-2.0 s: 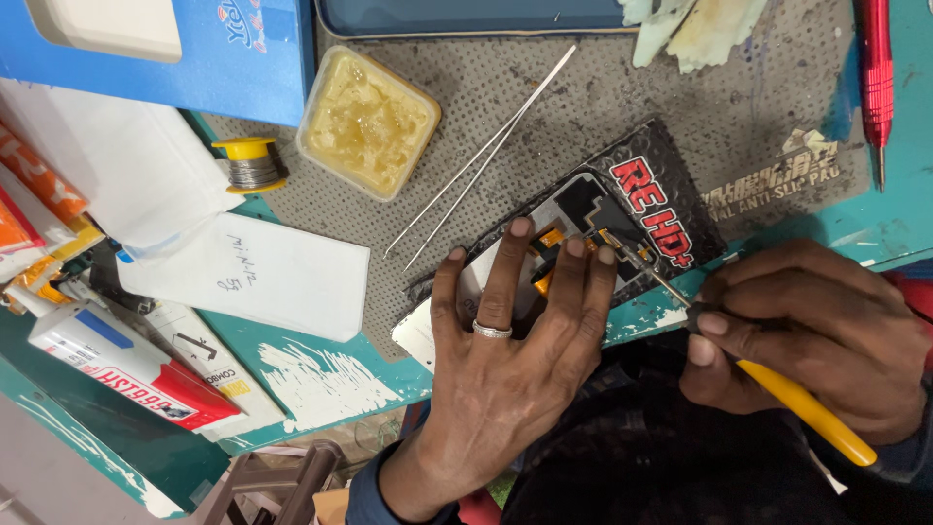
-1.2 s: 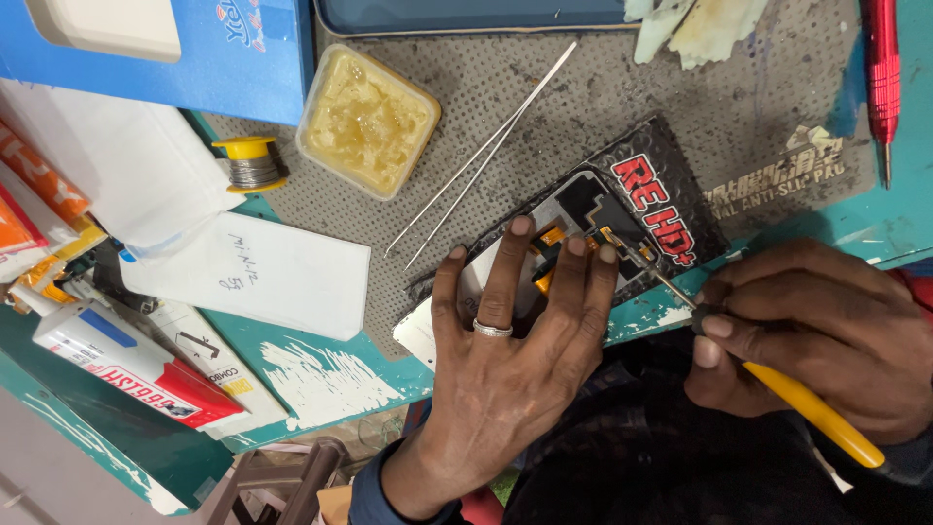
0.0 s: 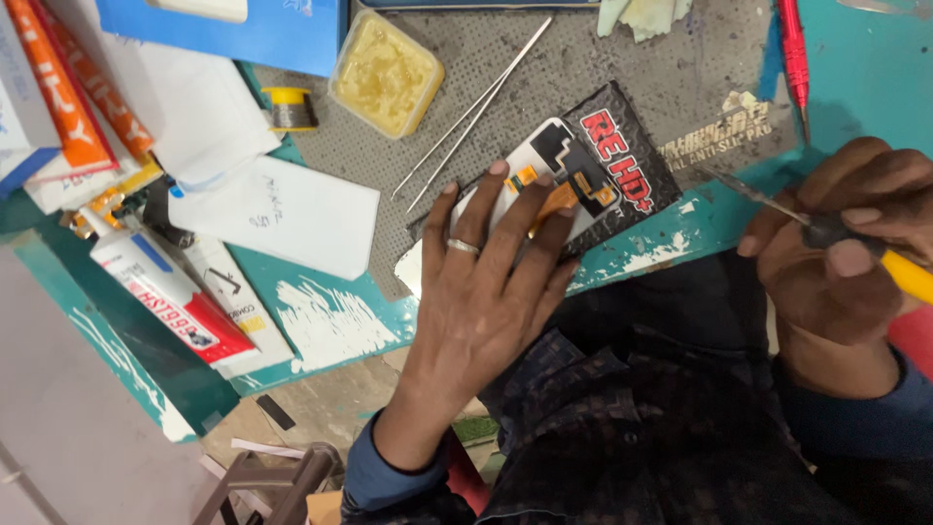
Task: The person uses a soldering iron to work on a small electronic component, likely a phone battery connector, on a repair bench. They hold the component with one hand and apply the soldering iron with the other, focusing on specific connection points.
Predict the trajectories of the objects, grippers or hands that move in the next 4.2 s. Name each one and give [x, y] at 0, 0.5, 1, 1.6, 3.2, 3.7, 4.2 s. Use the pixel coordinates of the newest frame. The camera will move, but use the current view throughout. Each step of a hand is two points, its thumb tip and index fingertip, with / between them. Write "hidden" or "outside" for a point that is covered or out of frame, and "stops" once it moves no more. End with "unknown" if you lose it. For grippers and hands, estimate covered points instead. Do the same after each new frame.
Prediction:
yellow-handled soldering iron: [883, 262] [858, 252] [861, 271] [762, 325] [887, 296] [853, 306] [827, 206]
phone display panel with orange flex cable: [507, 213] [506, 201] [513, 212] [532, 230] [511, 227] stops
left hand: [570, 264]/[559, 212] [555, 271]/[529, 235] [551, 325]/[546, 223] [587, 336]/[570, 224] unknown
right hand: [847, 252]/[851, 220] [805, 234]/[808, 213] [815, 252]/[832, 229] [716, 291]/[743, 278] [840, 263]/[807, 243] [828, 291]/[870, 257] [811, 159]/[841, 133]

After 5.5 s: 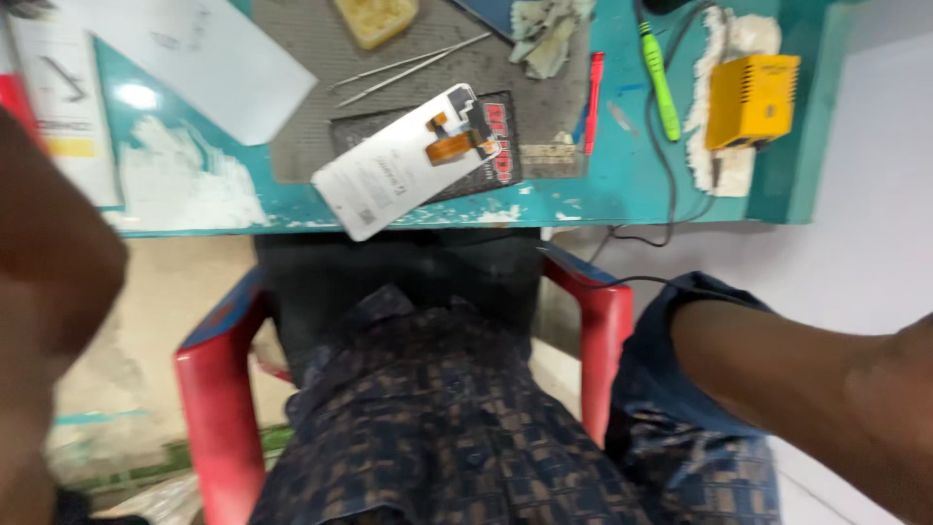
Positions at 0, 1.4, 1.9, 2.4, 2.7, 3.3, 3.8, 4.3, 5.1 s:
yellow-handled soldering iron: hidden hidden [592, 243] [578, 235] [583, 238] [532, 263] stops
phone display panel with orange flex cable: [404, 162] [404, 162] [410, 166] [409, 168] [411, 171] stops

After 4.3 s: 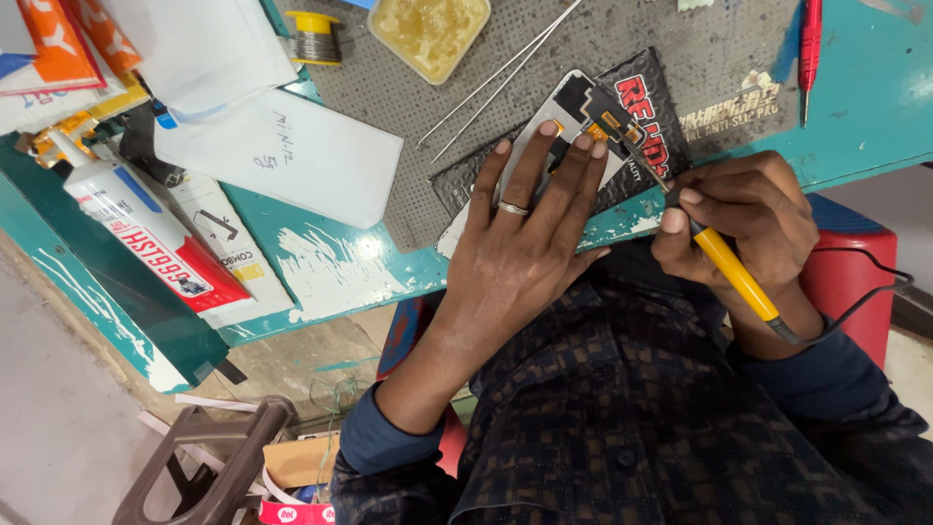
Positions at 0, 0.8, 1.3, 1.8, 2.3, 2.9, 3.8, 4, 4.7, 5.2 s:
yellow-handled soldering iron: [707, 239] [705, 243] [702, 244] [698, 246] [693, 245] [690, 246] [687, 245] stops
right hand: [665, 193]/[694, 203] [660, 198]/[691, 208] [660, 198]/[687, 208] [657, 198]/[684, 209] [652, 200]/[678, 209] [651, 200]/[674, 209] stops

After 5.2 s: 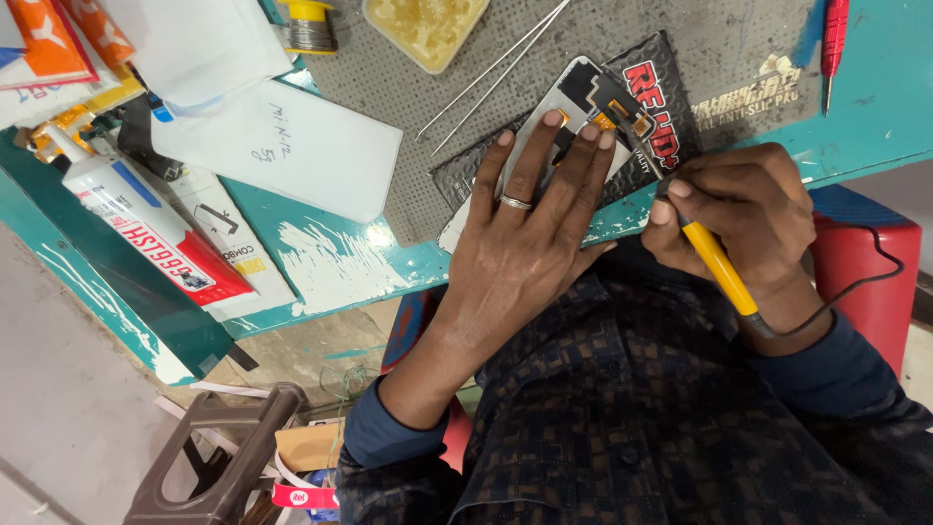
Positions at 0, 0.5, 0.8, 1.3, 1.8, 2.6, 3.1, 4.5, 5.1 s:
yellow-handled soldering iron: [695, 233] [694, 232] [697, 234] [807, 201] [801, 191] [766, 226] [734, 262] stops
phone display panel with orange flex cable: [539, 156] [541, 155] [537, 154] [538, 148] [539, 145] [558, 168] stops
left hand: [617, 238]/[607, 139] [617, 237]/[605, 140] [612, 235]/[603, 137] [610, 235]/[599, 134] [576, 159]/[552, 105] [573, 114]/[570, 110] [579, 145]/[568, 156] [586, 152]/[572, 155] [583, 156]/[569, 159]
right hand: [657, 188]/[680, 197] [657, 186]/[681, 195] [658, 188]/[683, 197] [768, 163]/[799, 151] [770, 153]/[795, 138] [720, 192]/[757, 173] [677, 227]/[710, 217] [678, 257]/[708, 229] [670, 256]/[704, 224]

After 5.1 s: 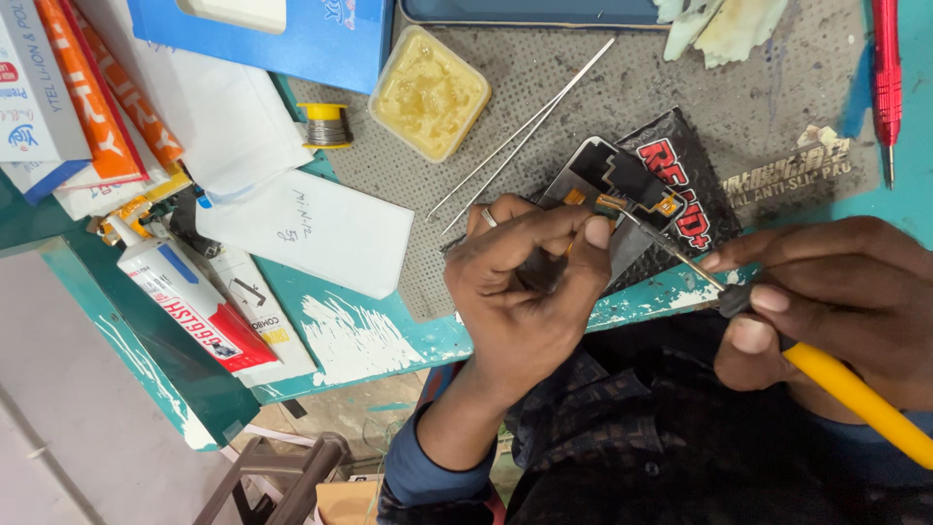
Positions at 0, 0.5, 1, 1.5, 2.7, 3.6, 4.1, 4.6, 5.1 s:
yellow-handled soldering iron: [797, 354] [800, 354] [800, 356] [807, 364] [799, 360] [794, 361] [790, 359] [924, 104] outside
right hand: [716, 335]/[756, 299] [715, 338]/[761, 298] [718, 351]/[752, 301] [720, 343]/[761, 316] [711, 342]/[753, 306] [706, 346]/[748, 311] [701, 343]/[740, 303] [783, 214]/[838, 186] [770, 249]/[819, 233]

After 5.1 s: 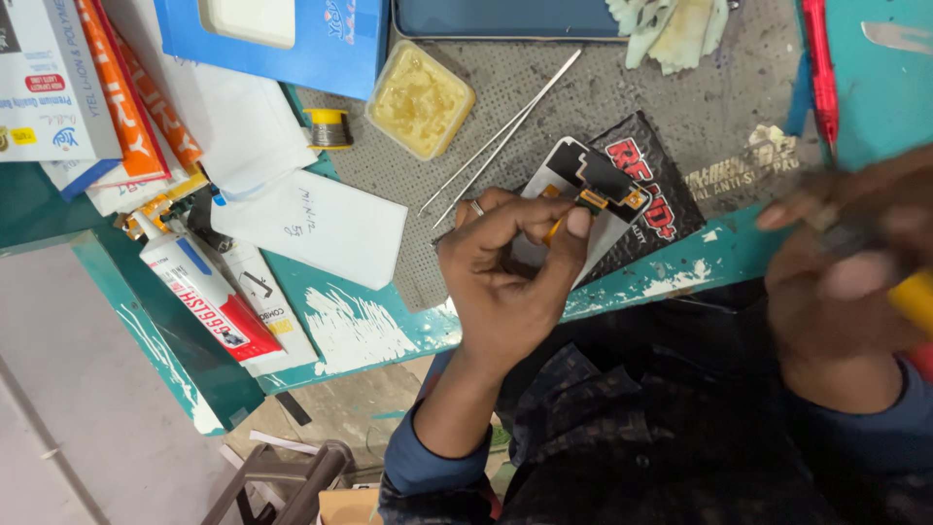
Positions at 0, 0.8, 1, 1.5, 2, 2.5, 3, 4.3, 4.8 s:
yellow-handled soldering iron: [907, 289] [759, 361] [758, 359] [756, 356] [757, 354] stops
left hand: [582, 218]/[572, 219] [582, 238]/[572, 239] [584, 237]/[571, 238] [583, 236]/[573, 237] [580, 230]/[573, 224] [580, 228]/[575, 219] stops
right hand: [743, 245]/[785, 228] [691, 331]/[726, 317] [692, 333]/[728, 315] [690, 331]/[725, 314] [690, 327]/[721, 310] [691, 340]/[728, 312] [691, 327]/[728, 308] stops

